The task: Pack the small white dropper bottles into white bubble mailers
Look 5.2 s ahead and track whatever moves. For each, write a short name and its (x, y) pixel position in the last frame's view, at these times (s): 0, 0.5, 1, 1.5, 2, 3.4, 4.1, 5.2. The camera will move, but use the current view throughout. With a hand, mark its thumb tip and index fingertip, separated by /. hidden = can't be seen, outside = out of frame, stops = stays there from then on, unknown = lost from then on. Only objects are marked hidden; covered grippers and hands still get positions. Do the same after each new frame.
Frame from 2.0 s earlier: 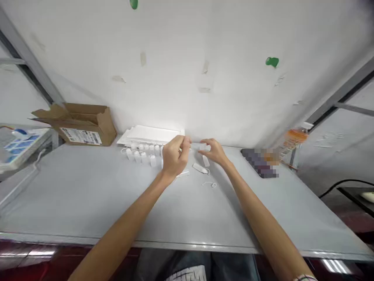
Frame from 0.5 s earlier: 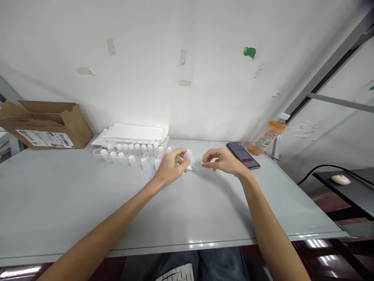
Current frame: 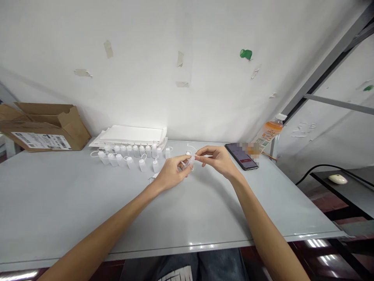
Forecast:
left hand: (194, 165)/(195, 162) (193, 165)/(195, 157) (194, 164)/(193, 154) (195, 163)/(190, 155) (196, 167)/(190, 162) (191, 167)/(187, 162) (195, 163)/(186, 161) (189, 150)/(186, 154)
right hand: (196, 157)/(195, 158) (196, 158)/(194, 158) (197, 157)/(192, 156) (196, 157)/(192, 156) (194, 157)/(191, 158) (198, 163)/(194, 168) (194, 161)/(191, 164) (191, 155)/(190, 156)

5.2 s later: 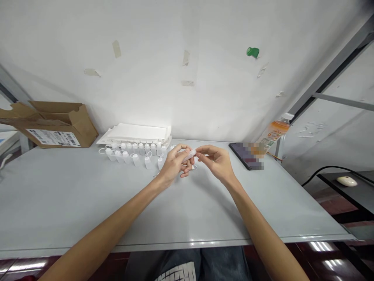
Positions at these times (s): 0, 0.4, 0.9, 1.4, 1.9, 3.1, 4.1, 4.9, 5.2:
tiny white tethered cap: hidden hidden hidden hidden hidden hidden (201, 150) (192, 149) (191, 149)
left hand: (195, 149)/(191, 153) (192, 152)/(188, 156) (193, 154)/(187, 159) (193, 154)/(188, 158) (193, 158)/(191, 162) (194, 154)/(197, 151) (196, 153)/(195, 157) (195, 154)/(191, 160) (194, 154)/(190, 160)
right hand: (196, 153)/(195, 154) (194, 160)/(190, 157) (191, 165)/(191, 161) (194, 162)/(193, 159) (195, 163)/(195, 160) (196, 157)/(198, 158) (207, 154)/(207, 159) (202, 161)/(198, 158) (198, 159)/(197, 163)

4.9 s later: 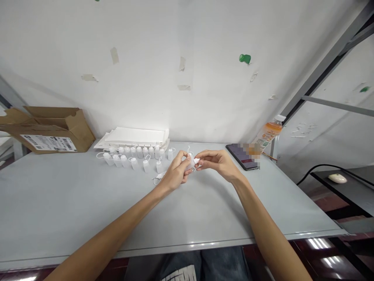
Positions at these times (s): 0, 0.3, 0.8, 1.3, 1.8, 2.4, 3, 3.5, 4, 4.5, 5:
tiny white tethered cap: (189, 151) (188, 151) (189, 151) (190, 154) (189, 155) (189, 153) (187, 150) (202, 155) (199, 153) (200, 155) (200, 159)
right hand: (199, 162)/(195, 160) (195, 161)/(195, 164) (196, 166)/(193, 162) (196, 167)/(195, 165) (195, 161)/(196, 167) (192, 160)/(197, 172) (197, 156)/(195, 163) (206, 149)/(205, 152) (205, 151)/(202, 151) (203, 154)/(200, 152) (200, 156)/(197, 156)

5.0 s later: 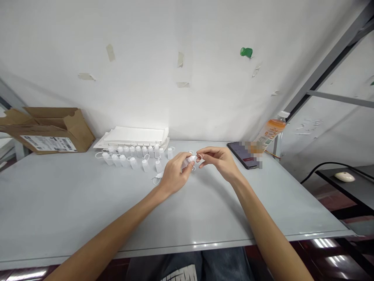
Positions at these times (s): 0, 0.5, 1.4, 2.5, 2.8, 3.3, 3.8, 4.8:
small white dropper bottle: (188, 161) (190, 165) (207, 157) (202, 160) (202, 160) (202, 160) (225, 144) (212, 167)
tiny white tethered cap: (200, 158) (198, 164) (218, 155) (207, 167) (207, 167) hidden hidden hidden
white bubble mailer: (137, 135) (137, 135) (137, 135) (137, 135) (137, 135) (150, 134) (210, 116) (186, 191)
left hand: (193, 161)/(195, 159) (191, 166)/(195, 165) (192, 161)/(194, 162) (143, 141)/(143, 137) (141, 141)/(143, 136) (140, 133)/(144, 133) (163, 118)/(167, 122) (194, 201)/(193, 182)
right hand: (200, 155)/(196, 155) (198, 162)/(196, 164) (218, 151)/(217, 152) (218, 162)/(217, 166) (218, 161)/(217, 166) (204, 162)/(207, 164) (226, 147)/(225, 148) (216, 167)/(216, 170)

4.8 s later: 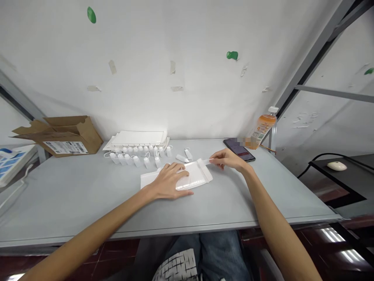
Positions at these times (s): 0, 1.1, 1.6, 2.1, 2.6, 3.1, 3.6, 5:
small white dropper bottle: (188, 154) (188, 154) (188, 154) (191, 154) (207, 153) hidden hidden hidden
white bubble mailer: (176, 178) (173, 177) (171, 175) (169, 172) (169, 174) (167, 175) stops
left hand: (190, 192)/(189, 176) (187, 174)/(189, 174) (186, 174)/(187, 174) (183, 174)/(187, 174) (182, 174)/(187, 173) (183, 175)/(188, 173) (183, 175)/(187, 172) (185, 181)/(190, 173)
right hand: (209, 161)/(210, 164) (201, 169)/(199, 170) (204, 159)/(202, 161) (187, 152)/(186, 150) (210, 149)/(209, 146) (200, 165)/(202, 168) (200, 170)/(197, 172) (196, 169)/(192, 169)

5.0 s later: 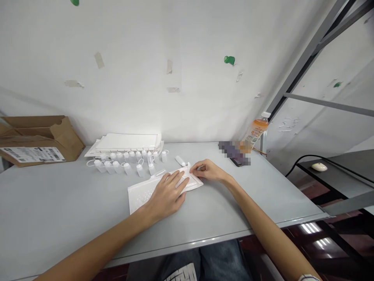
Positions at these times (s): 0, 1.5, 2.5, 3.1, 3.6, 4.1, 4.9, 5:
white bubble mailer: (165, 187) (154, 198) (188, 144) stops
white bubble mailer: (129, 141) (129, 141) (129, 141) (129, 141) (130, 140) (172, 118) (188, 187) (188, 187)
left hand: (184, 190)/(189, 180) (179, 182)/(181, 188) (159, 159)/(157, 170) (140, 148)/(142, 160) (143, 150)/(143, 164) (147, 154)/(149, 165) (189, 196)/(189, 190) (188, 195)/(188, 190)
right hand: (195, 175)/(190, 175) (183, 184)/(188, 183) (206, 137)/(209, 135) (150, 150)/(148, 142) (154, 136)/(151, 136) (196, 126)/(193, 129) (192, 167)/(193, 167) (184, 164)/(186, 161)

